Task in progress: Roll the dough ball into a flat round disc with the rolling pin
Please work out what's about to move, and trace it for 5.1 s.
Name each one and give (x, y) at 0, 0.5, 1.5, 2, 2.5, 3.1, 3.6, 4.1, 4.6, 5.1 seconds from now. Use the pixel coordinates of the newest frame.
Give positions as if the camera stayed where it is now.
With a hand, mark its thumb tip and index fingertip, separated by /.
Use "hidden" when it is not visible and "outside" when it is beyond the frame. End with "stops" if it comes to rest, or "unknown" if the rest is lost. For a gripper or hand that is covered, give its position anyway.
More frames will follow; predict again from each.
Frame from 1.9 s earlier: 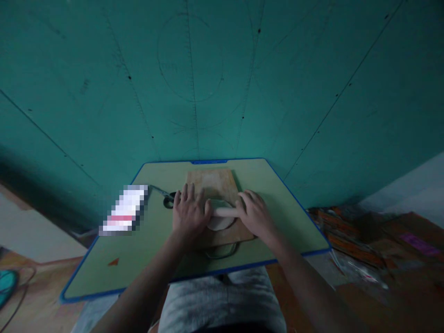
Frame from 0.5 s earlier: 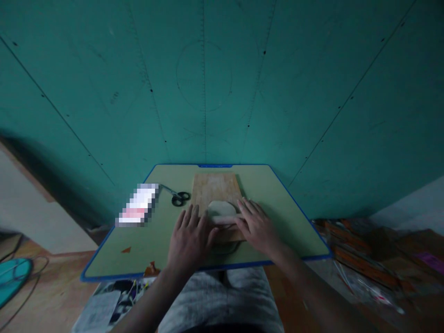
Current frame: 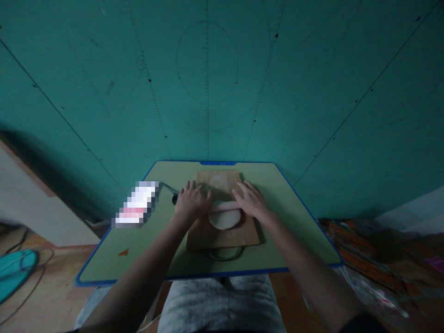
wooden rolling pin: (223, 205) (227, 214) (226, 212) (227, 214) (226, 212) (224, 206) (224, 213) (224, 213) (223, 214) (224, 221)
left hand: (209, 193)/(206, 190) (215, 209)/(210, 202) (215, 204)/(209, 206) (215, 205)/(210, 208) (215, 204)/(209, 207) (212, 192)/(205, 192) (201, 208)/(196, 211) (197, 209)/(195, 212) (196, 209)/(194, 212) (194, 218)/(193, 222)
right hand: (234, 191)/(237, 183) (240, 206)/(237, 200) (236, 213)/(237, 206) (241, 209)/(239, 212) (240, 212)/(242, 213) (235, 195)/(240, 203) (241, 209)/(247, 210) (249, 205)/(246, 208) (251, 203)/(248, 203) (252, 211)/(250, 217)

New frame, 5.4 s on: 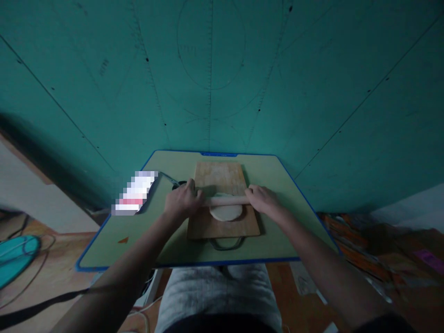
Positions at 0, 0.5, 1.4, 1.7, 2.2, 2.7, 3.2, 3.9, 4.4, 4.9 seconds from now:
wooden rolling pin: (224, 201) (225, 203) (224, 208) (223, 197) (222, 190) (224, 205) (226, 212) (226, 192) (227, 187) (226, 197)
left hand: (199, 189)/(194, 191) (200, 198)/(194, 198) (201, 201)/(193, 203) (200, 183)/(196, 185) (197, 172)/(196, 172) (201, 200)/(199, 191) (207, 206)/(201, 191) (210, 174)/(207, 171) (210, 164)/(207, 164) (210, 183)/(206, 177)
right hand: (249, 192)/(247, 196) (250, 199)/(248, 201) (247, 195)/(251, 200) (244, 182)/(246, 183) (242, 171)/(243, 170) (246, 194)/(243, 186) (250, 206)/(244, 196) (247, 178)/(245, 177) (248, 169)/(246, 171) (246, 186)/(242, 185)

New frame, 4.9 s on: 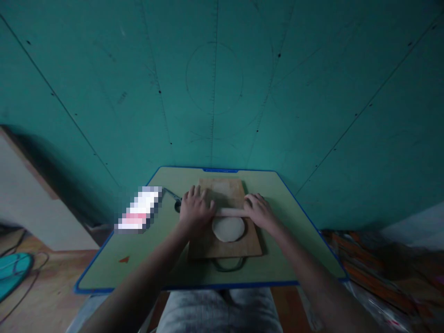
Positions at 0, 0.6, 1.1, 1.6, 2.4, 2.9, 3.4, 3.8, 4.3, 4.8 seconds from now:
wooden rolling pin: (228, 213) (233, 231) (258, 200) (252, 201) (248, 205) (248, 205) (249, 204) (250, 204) (246, 211) (250, 195)
left hand: (212, 199)/(207, 192) (210, 226)/(212, 209) (217, 213)/(220, 208) (226, 218)/(223, 210) (223, 218)/(222, 213) (229, 223)/(224, 214) (228, 223)/(223, 215) (228, 222)/(221, 215) (223, 221)/(223, 215) (219, 218)/(221, 213)
right hand: (247, 202)/(243, 201) (245, 235)/(245, 224) (266, 224)/(262, 226) (263, 226)/(260, 230) (260, 227)/(258, 231) (260, 226)/(259, 231) (261, 226)/(259, 231) (263, 224)/(261, 225) (258, 223)/(259, 221) (238, 209)/(232, 205)

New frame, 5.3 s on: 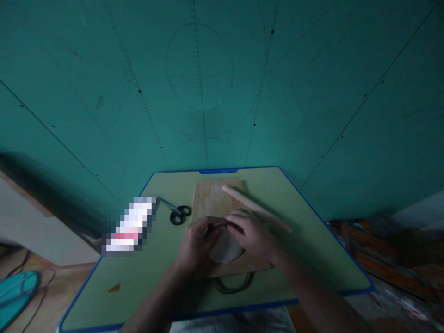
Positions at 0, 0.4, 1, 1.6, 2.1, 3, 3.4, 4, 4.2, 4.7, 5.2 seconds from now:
wooden rolling pin: (256, 208) (260, 200) (240, 208) (245, 203) (250, 198) (229, 204) (229, 204) (229, 204) (229, 204) (243, 191) (245, 192)
white dough disc: (225, 244) (224, 241) (224, 242) (224, 239) (225, 241) (224, 239) (226, 240) (225, 245) (225, 240) (223, 240) (221, 235)
left hand: (219, 227)/(223, 224) (219, 226)/(220, 224) (218, 225)/(221, 225) (218, 224)/(219, 221) (219, 226)/(221, 222) (217, 223)/(217, 221) (220, 227)/(223, 221) (220, 228)/(224, 226) (218, 224)/(220, 223) (230, 243)/(234, 222) (234, 235)/(226, 216)
right hand: (230, 222)/(221, 216) (257, 205)/(253, 197) (240, 209)/(233, 206) (224, 224)/(216, 220) (252, 201)/(250, 196) (224, 224)/(220, 220) (225, 222)/(225, 226) (224, 225)/(222, 230) (234, 211)/(228, 206) (247, 199)/(247, 192) (256, 198)/(252, 195)

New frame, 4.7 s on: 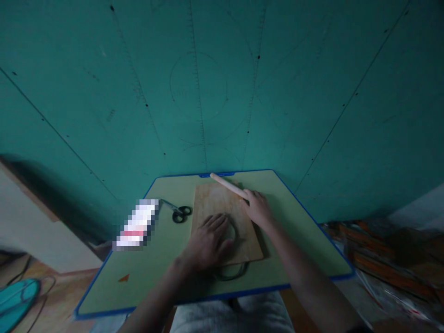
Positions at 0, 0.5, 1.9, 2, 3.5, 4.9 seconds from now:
wooden rolling pin: (239, 191) (240, 192) (225, 220) (226, 224) (219, 235) (220, 229)
left hand: (227, 238)/(230, 220) (231, 231)/(223, 215) (212, 206)/(210, 203) (212, 211)/(210, 208) (199, 220)/(198, 229) (215, 216)/(206, 212)
right hand: (243, 199)/(243, 193) (251, 198)/(248, 195) (235, 204)/(239, 202) (236, 210)/(239, 206) (231, 218)/(231, 224) (228, 214)/(231, 211)

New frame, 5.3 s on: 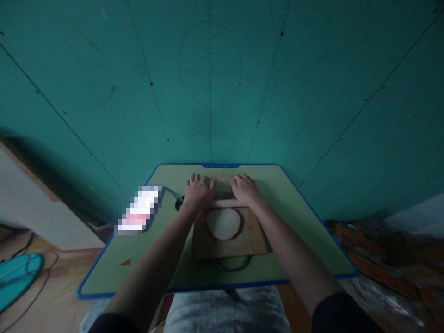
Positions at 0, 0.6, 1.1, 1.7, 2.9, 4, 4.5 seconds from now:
wooden rolling pin: (224, 203) (225, 218) (225, 230) (226, 228) (225, 220) (224, 224) (224, 213)
left hand: (215, 182)/(209, 182) (215, 212)/(207, 203) (209, 239)/(209, 218) (219, 235)/(209, 219) (208, 212)/(206, 218) (211, 205)/(210, 207) (210, 194)/(207, 196)
right hand: (232, 180)/(232, 184) (233, 211)/(234, 201) (232, 240)/(236, 215) (233, 237)/(238, 214) (238, 222)/(235, 217) (235, 201)/(233, 203) (231, 188)/(231, 191)

